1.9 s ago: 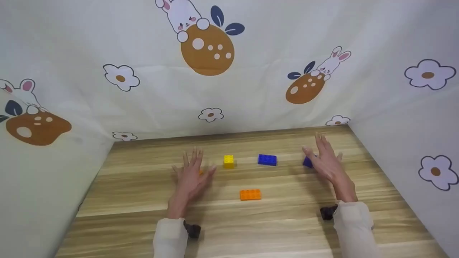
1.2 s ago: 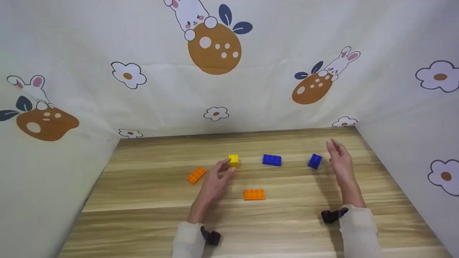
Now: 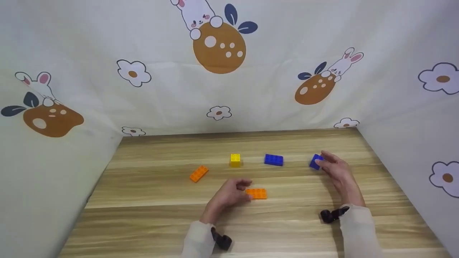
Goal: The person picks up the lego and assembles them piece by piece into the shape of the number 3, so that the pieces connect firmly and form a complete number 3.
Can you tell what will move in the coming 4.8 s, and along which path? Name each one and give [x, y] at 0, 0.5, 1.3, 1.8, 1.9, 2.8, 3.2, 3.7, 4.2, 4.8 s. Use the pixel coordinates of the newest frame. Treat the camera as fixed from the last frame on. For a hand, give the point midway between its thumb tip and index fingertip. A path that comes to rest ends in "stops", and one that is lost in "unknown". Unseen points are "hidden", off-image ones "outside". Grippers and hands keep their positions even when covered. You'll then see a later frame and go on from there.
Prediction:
blue square lego brick: [316, 162] [314, 160] [301, 152] [286, 156] [285, 157] [264, 175] [263, 182] [262, 187] stops
right hand: [315, 158] [312, 158] [299, 150] [285, 156] [283, 157] [262, 174] [259, 182] [258, 186] [258, 190] [259, 191]

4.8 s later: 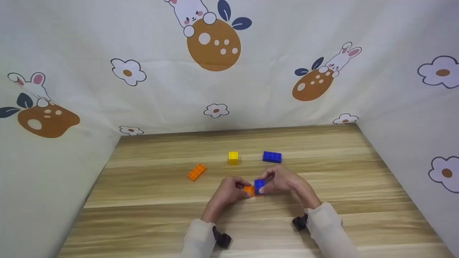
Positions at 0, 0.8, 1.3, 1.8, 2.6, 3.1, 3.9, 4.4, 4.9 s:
blue rectangular lego plate: [272, 157] [272, 157] [272, 157] [272, 157] [272, 158] [264, 159] [255, 169] [254, 179] [253, 183]
right hand: [257, 189] [258, 178] [271, 156] [275, 154] [274, 160] [268, 161] [259, 171] [257, 181] [257, 183]

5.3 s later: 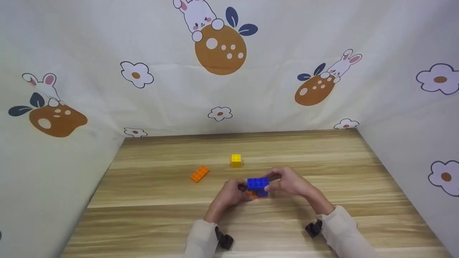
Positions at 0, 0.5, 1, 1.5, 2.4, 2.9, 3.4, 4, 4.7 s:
yellow square lego brick: [236, 161] [236, 161] [236, 161] [236, 161] [236, 161] [236, 161] [236, 159] [238, 159] [248, 166]
left hand: [250, 196] [250, 195] [250, 196] [250, 196] [229, 170] [230, 161] [233, 161] [235, 161] [244, 167]

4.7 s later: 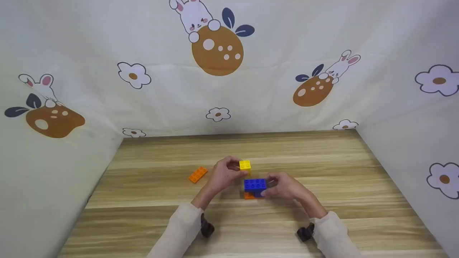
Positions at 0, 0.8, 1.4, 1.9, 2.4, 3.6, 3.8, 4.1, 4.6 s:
yellow square lego brick: [245, 167] [257, 175] [260, 178] stops
left hand: [242, 169] [254, 176] [258, 180] [258, 179] [257, 181] [232, 180] [215, 176] [197, 172] [193, 178]

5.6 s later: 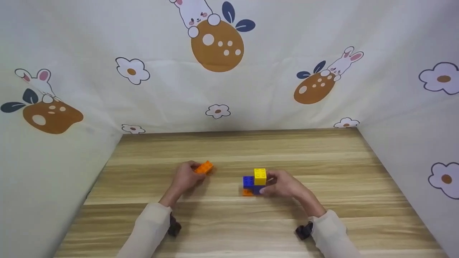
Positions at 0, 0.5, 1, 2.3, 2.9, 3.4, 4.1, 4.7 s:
flat orange lego plate: [204, 168] [221, 159] [237, 162] [256, 170] stops
left hand: [201, 173] [217, 163] [233, 165] [251, 173] stops

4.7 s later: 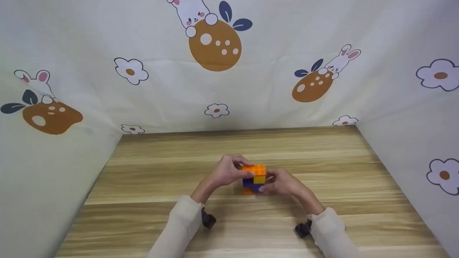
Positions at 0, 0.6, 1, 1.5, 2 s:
flat orange lego plate: [249, 192] [250, 191] [250, 187] [249, 181] [250, 182]
blue square lego brick: [257, 190] [258, 188] [258, 182] [254, 174] [253, 174]
blue rectangular lego plate: [251, 183] [251, 181] [252, 172] [249, 164] [249, 164]
yellow square lego brick: [260, 179] [259, 176] [259, 165] [254, 155] [255, 155]
flat orange lego plate: [254, 170] [254, 166] [254, 154] [248, 146] [250, 148]
left hand: [252, 172] [245, 166] [240, 169] stops
right hand: [256, 186] [257, 185] [256, 176] [254, 167] [253, 166]

